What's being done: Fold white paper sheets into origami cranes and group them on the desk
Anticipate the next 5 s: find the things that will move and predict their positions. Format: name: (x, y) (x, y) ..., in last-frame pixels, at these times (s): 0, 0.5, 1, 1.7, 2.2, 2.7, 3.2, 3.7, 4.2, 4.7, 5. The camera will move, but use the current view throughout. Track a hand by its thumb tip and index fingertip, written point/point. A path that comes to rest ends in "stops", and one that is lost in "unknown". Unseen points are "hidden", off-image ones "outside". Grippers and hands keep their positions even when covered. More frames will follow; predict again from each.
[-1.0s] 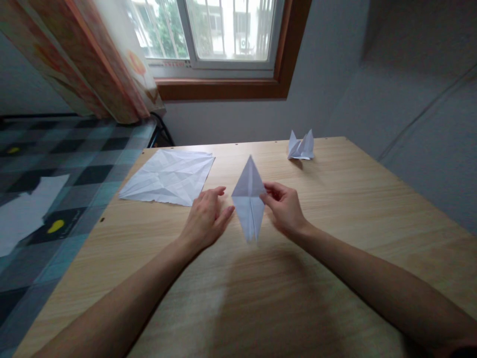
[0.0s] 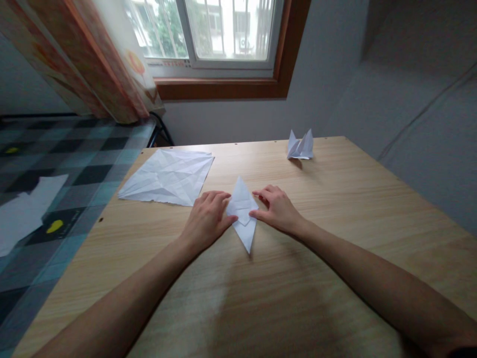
left hand: (233, 215)/(231, 201) (231, 214)/(234, 215) (242, 228)/(239, 221) (228, 220)/(241, 212) (241, 220)/(235, 225) (233, 221)/(245, 220) (244, 227)/(245, 222) (243, 224)/(247, 220) (242, 223)/(245, 220) (241, 225)/(246, 219) (242, 228)/(247, 217)
right hand: (250, 213)/(251, 197) (259, 207)/(252, 193) (255, 220)/(249, 221) (249, 232)/(249, 221) (247, 218)/(252, 222) (250, 218)/(249, 221) (255, 212)/(257, 222) (250, 207)/(243, 199) (251, 207)/(244, 210) (252, 214)/(252, 216) (255, 206)/(253, 208)

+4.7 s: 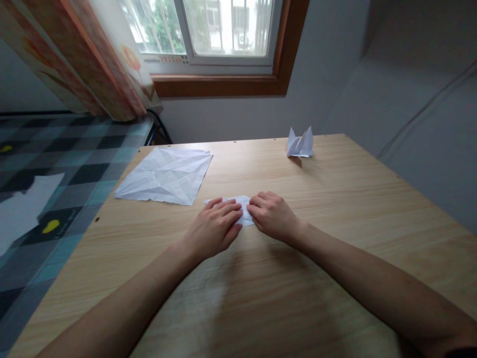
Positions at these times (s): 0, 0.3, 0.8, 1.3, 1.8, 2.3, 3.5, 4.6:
white paper being folded into a crane: (244, 211) (245, 211) (248, 215) (248, 214) (251, 216) (253, 219) (242, 210) (246, 210)
left hand: (240, 224)/(245, 218) (240, 227)/(245, 217) (243, 229)/(248, 221) (243, 229)/(246, 224) (244, 230)/(248, 225) (244, 229)/(248, 223) (241, 221)/(235, 226) (241, 224)/(249, 218)
right hand: (251, 213)/(251, 215) (254, 205)/(252, 207) (257, 211)/(249, 198) (254, 204)/(249, 194) (250, 205)/(247, 192) (254, 218)/(252, 209) (247, 221)/(254, 227) (252, 202)/(245, 202)

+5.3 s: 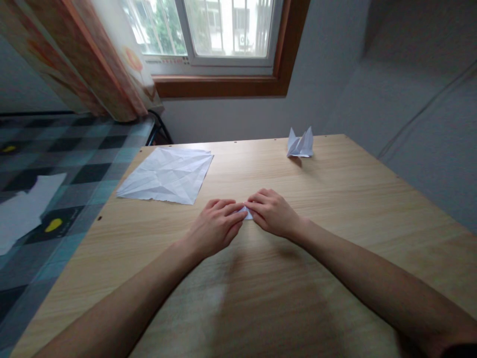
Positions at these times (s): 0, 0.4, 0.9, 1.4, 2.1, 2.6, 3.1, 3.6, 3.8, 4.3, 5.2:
white paper being folded into a crane: (247, 212) (246, 212) (245, 212) (242, 198) (239, 210) (238, 209) (240, 209) (228, 196) (227, 196) (225, 199) (231, 208)
left hand: (242, 222)/(249, 217) (242, 219)/(243, 216) (238, 216)/(241, 213) (234, 203)/(224, 189) (236, 204)/(228, 216) (238, 207)/(227, 204) (239, 206)/(238, 219) unknown
right hand: (250, 212)/(245, 210) (249, 210)/(256, 218) (247, 204)/(248, 204) (245, 200)/(252, 186) (238, 206)/(246, 211) (238, 206)/(246, 204) (243, 209)/(243, 208) (241, 216)/(230, 209) (246, 212)/(236, 209) (245, 213)/(234, 209) (235, 212)/(238, 209)

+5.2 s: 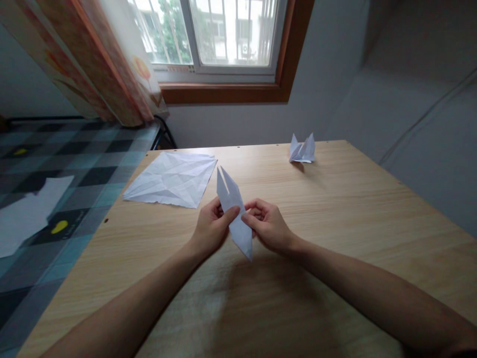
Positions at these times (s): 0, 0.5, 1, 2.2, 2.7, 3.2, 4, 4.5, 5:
white paper being folded into a crane: (236, 212) (244, 216) (244, 213) (242, 213) (243, 213) (244, 201) (232, 206) (238, 210) (242, 209)
left hand: (241, 210)/(235, 209) (242, 212)/(234, 205) (236, 214)/(242, 207) (241, 214)/(229, 202) (237, 211)/(233, 213) (245, 218)/(245, 220) (231, 201)/(234, 201) (240, 208)/(242, 208) (232, 209)/(235, 202)
right hand: (240, 216)/(242, 213) (245, 206)/(248, 207) (254, 210)/(246, 208) (245, 212)/(250, 193) (246, 214)/(247, 205) (244, 223)/(251, 222) (249, 219)/(242, 193) (248, 218)/(236, 207) (247, 215)/(243, 212)

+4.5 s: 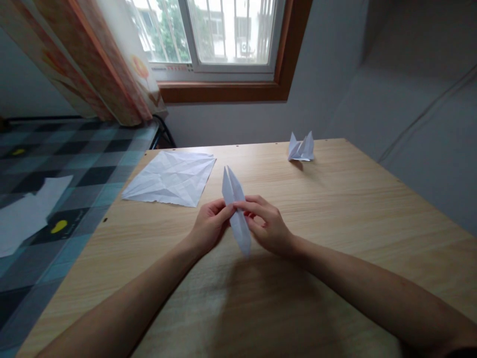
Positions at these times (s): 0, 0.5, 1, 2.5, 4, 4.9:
white paper being folded into a crane: (236, 209) (240, 208) (241, 196) (247, 196) (239, 196) (243, 214)
left hand: (238, 207)/(240, 207) (231, 208)/(234, 201) (242, 212)/(231, 214) (242, 213)/(237, 218) (244, 214)/(239, 211) (244, 214)/(241, 218)
right hand: (246, 217)/(234, 206) (245, 214)/(242, 211) (243, 211)/(250, 207) (248, 209)/(257, 216) (240, 221)/(245, 206) (254, 212)/(255, 196)

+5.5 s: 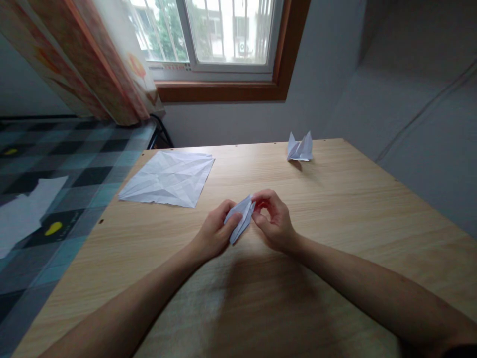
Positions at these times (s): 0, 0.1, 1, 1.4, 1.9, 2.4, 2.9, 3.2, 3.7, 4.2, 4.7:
white paper being folded into a crane: (241, 217) (241, 217) (237, 212) (238, 212) (239, 213) (239, 211) (243, 212) (243, 212) (241, 196) (241, 191) (241, 189)
left hand: (242, 213)/(238, 218) (242, 213)/(238, 219) (237, 211)/(236, 213) (237, 212)/(235, 214) (240, 213)/(233, 207) (252, 230)/(243, 223) (244, 224)/(247, 228) (243, 223)/(245, 229) (219, 199)/(218, 204) (208, 194)/(205, 200) (207, 194)/(202, 200)
right hand: (255, 213)/(253, 204) (254, 214)/(254, 208) (252, 212)/(252, 209) (243, 213)/(248, 216) (246, 208)/(254, 213) (243, 226)/(247, 225) (245, 225)/(247, 215) (244, 223)/(248, 217) (265, 188)/(268, 197) (272, 182)/(276, 189) (272, 181)/(276, 186)

